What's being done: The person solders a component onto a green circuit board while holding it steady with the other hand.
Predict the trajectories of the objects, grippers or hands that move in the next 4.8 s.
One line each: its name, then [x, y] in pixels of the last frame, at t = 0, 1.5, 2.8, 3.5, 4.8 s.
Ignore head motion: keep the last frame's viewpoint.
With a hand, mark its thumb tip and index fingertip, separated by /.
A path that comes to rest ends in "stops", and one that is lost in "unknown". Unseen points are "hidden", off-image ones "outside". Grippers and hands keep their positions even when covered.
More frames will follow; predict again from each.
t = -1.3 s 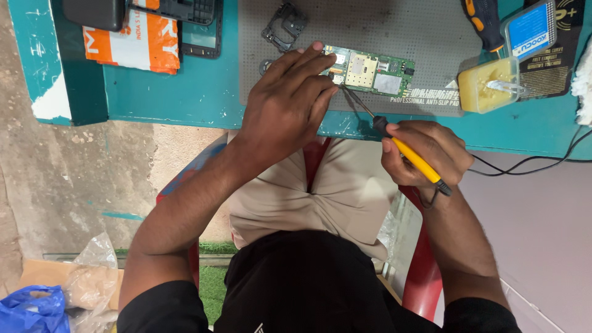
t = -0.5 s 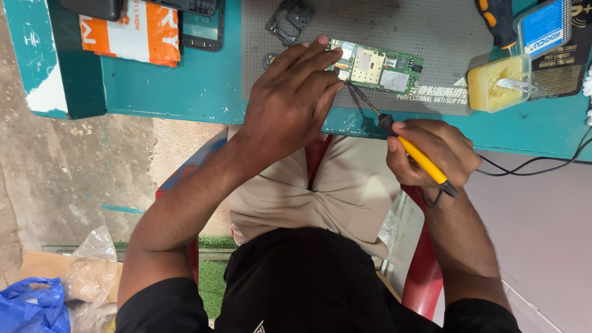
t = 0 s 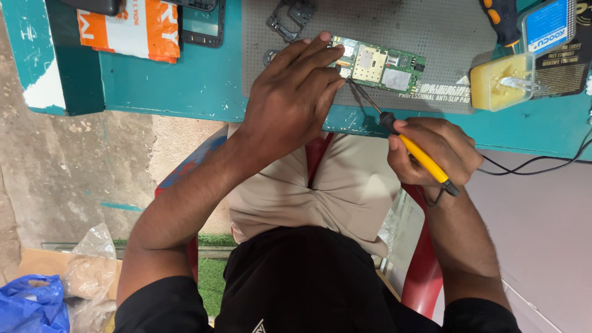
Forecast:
yellow-handled soldering iron: [406, 141] [405, 141] [398, 147] [395, 150] [398, 145]
right hand: [393, 129]/[404, 125] [391, 127]/[402, 123] [383, 130]/[390, 132] [382, 131]/[389, 134] [386, 131]/[394, 128]

